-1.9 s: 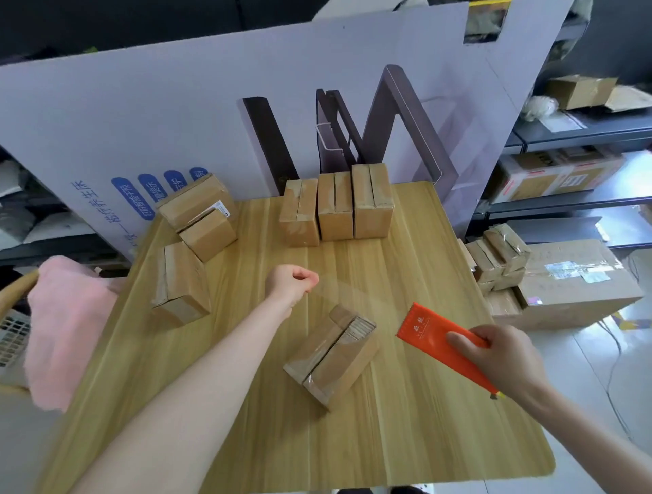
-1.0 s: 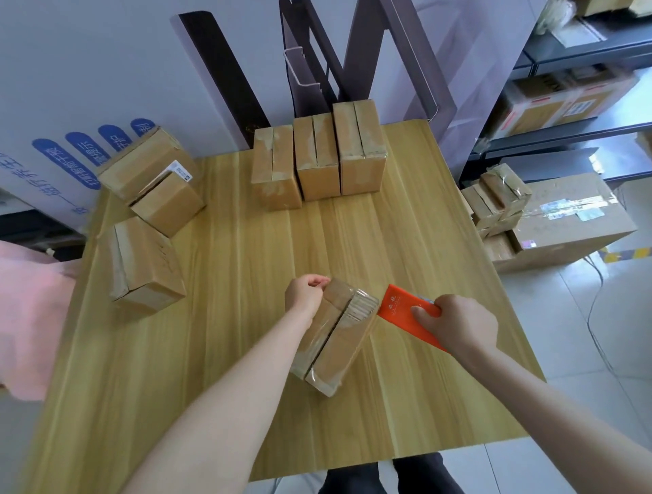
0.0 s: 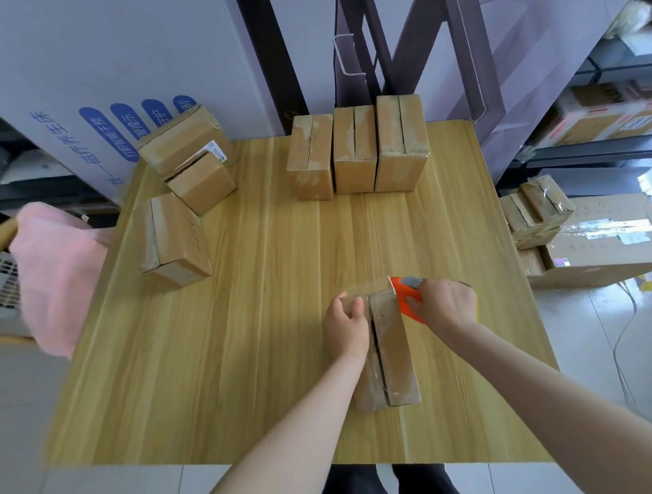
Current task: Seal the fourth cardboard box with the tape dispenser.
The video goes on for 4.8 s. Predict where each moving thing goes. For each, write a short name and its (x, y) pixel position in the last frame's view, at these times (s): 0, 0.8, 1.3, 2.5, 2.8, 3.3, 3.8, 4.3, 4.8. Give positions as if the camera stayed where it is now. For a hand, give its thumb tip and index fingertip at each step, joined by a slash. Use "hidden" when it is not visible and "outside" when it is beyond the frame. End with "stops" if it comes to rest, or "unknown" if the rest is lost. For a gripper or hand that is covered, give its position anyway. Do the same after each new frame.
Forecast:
orange tape dispenser: (410, 297) (430, 310) (429, 310) (426, 310) (423, 302) (481, 303) (449, 311) (439, 306) (480, 303)
small brown cardboard box: (383, 349) (395, 353) (400, 352) (396, 350) (396, 349) (401, 351) (383, 323) (386, 323) (407, 321)
left hand: (353, 299)/(346, 294) (366, 309)/(335, 297) (368, 305)/(379, 282) (350, 311)/(345, 304) (347, 331)/(339, 322) (368, 303)/(381, 291) (354, 303)/(343, 323) (349, 307)/(335, 332) (404, 316)/(392, 282)
right hand: (414, 288)/(419, 294) (442, 292)/(441, 331) (443, 297)/(443, 334) (437, 295)/(439, 334) (436, 285)/(435, 320) (504, 289)/(494, 324) (465, 300)/(456, 332) (454, 292)/(450, 323) (503, 290)/(485, 320)

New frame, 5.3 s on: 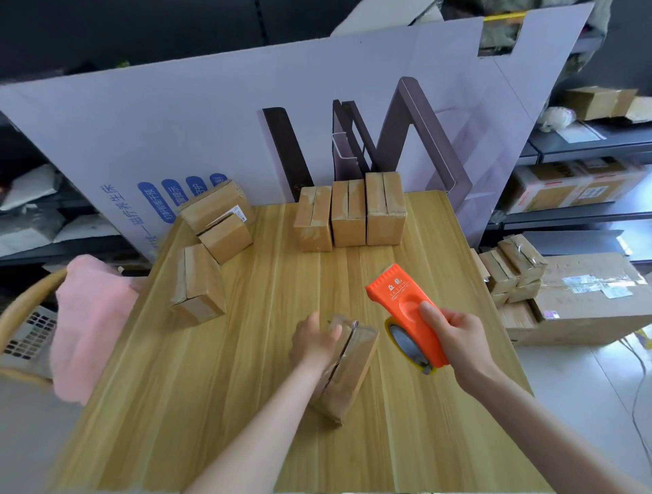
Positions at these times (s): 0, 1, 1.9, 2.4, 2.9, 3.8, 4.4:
orange tape dispenser: (410, 317) (393, 297) (437, 342) (417, 347) (408, 337) (394, 314) (413, 326)
small brown cardboard box: (344, 369) (340, 368) (340, 368) (340, 368) (343, 368) (357, 375) (368, 369)
left hand: (337, 324)/(316, 313) (354, 265)/(352, 268) (328, 302)/(329, 301) (329, 308)/(334, 312) (321, 313)/(304, 312) (336, 331)/(327, 326) (335, 331)/(330, 335)
right hand: (418, 302)/(415, 325) (404, 290)/(401, 297) (439, 330)/(459, 350) (420, 335)/(440, 350) (409, 325)/(432, 338) (387, 299)/(398, 298) (418, 307)/(432, 335)

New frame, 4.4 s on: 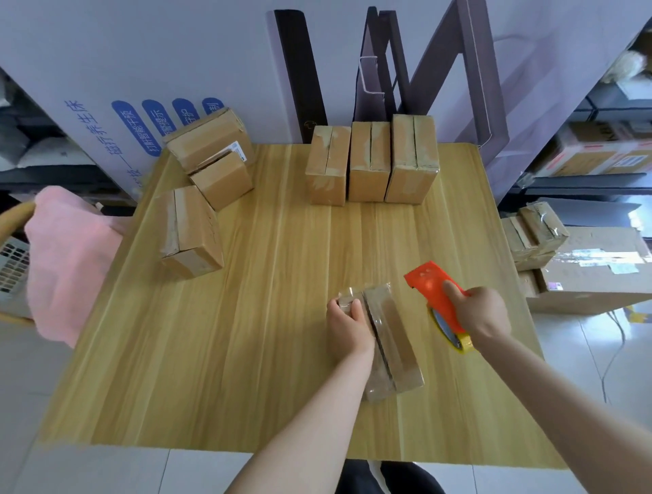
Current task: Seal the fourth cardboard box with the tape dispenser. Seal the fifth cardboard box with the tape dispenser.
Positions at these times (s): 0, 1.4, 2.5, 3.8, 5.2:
orange tape dispenser: (440, 301) (427, 305) (432, 294) (347, 211) (350, 216)
small brown cardboard box: (383, 341) (390, 338) (380, 332) (283, 164) (288, 164)
small brown cardboard box: (191, 231) (191, 231) (191, 231) (191, 231) (266, 246)
left hand: (351, 300)/(343, 302) (363, 316)/(376, 278) (344, 305)/(344, 302) (269, 178)/(273, 185) (275, 265)/(254, 225)
right hand: (449, 282)/(461, 314) (448, 287)/(441, 320) (449, 275)/(440, 307) (361, 193)/(352, 222) (367, 196)/(364, 229)

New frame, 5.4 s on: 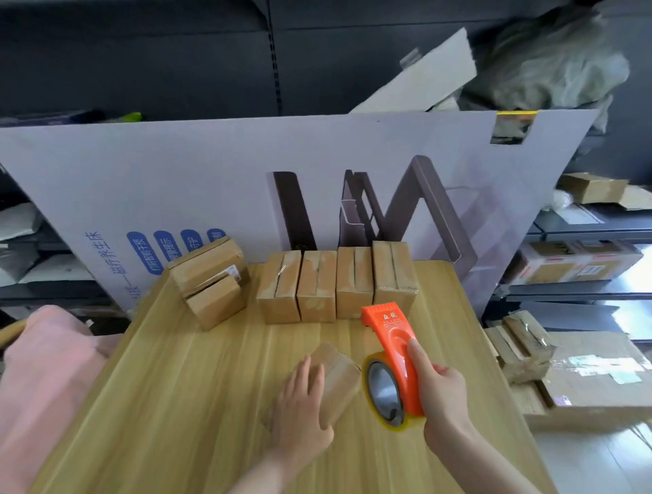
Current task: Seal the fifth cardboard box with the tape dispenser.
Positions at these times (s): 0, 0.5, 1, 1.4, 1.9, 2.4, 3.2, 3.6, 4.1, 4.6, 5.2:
orange tape dispenser: (393, 364) (501, 396) (506, 378) (502, 386) (480, 380) (470, 394) (496, 475) (469, 466) (462, 461) (462, 464) (475, 473)
small brown cardboard box: (321, 388) (411, 473) (405, 476) (405, 476) (405, 476) (405, 476) (405, 476) (405, 476) (405, 476) (414, 479) (402, 472)
left hand: (326, 422)/(320, 364) outside/(435, 452) (422, 302)/(427, 313) (442, 337)/(439, 336) (410, 317)/(411, 322) (379, 341)/(396, 339) (337, 428)/(340, 437) (328, 442)/(328, 449) (340, 448)/(346, 455) (393, 416)/(394, 405) (402, 429)/(401, 446)
right hand: (408, 340)/(411, 379) (514, 369)/(509, 406) (522, 358)/(522, 394) (516, 369)/(514, 393) (487, 367)/(500, 394) (476, 378)/(493, 402) (489, 454)/(527, 476) (460, 446)/(494, 458) (457, 440)/(485, 447) (459, 444)/(491, 460) (479, 461)/(502, 475)

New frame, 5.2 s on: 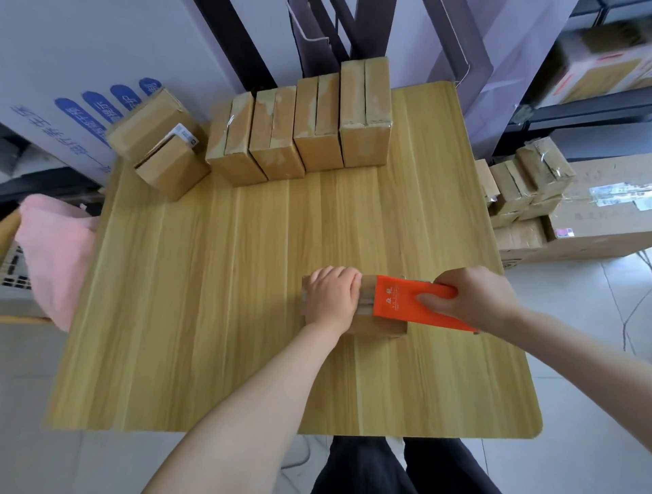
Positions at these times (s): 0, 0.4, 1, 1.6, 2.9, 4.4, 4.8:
orange tape dispenser: (418, 304) (456, 303) (438, 299) (418, 288) (385, 281) (421, 314) (427, 317)
small brown cardboard box: (356, 306) (355, 304) (356, 305) (340, 348) (305, 379) (339, 343) (342, 345)
left hand: (352, 272)/(354, 285) (352, 273)/(354, 282) (370, 289)/(363, 277) (327, 279)/(325, 276) (287, 238)/(295, 231) (308, 283)/(291, 276) (335, 287)/(322, 278)
right hand: (422, 293)/(445, 304) (456, 290)/(485, 296) (434, 281)/(459, 290) (427, 274)/(428, 291) (401, 277)/(403, 284) (424, 305)/(436, 315) (435, 312)/(438, 316)

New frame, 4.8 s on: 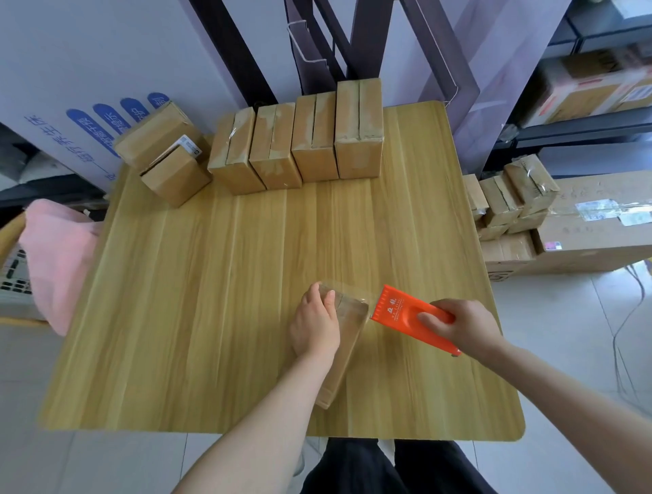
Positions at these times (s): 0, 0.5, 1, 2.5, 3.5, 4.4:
orange tape dispenser: (414, 320) (413, 317) (426, 321) (405, 275) (400, 272) (393, 275)
small brown cardboard box: (332, 346) (332, 347) (333, 346) (383, 312) stops
left hand: (326, 290)/(315, 282) (330, 291)/(317, 283) (330, 291)/(318, 284) (327, 290)/(328, 298) (350, 281)/(353, 266) (338, 308)/(311, 318)
right hand: (420, 315)/(424, 319) (417, 316)/(430, 312) (406, 292)/(435, 302) (410, 253)/(437, 280) (412, 241)/(421, 274) (402, 244)/(417, 279)

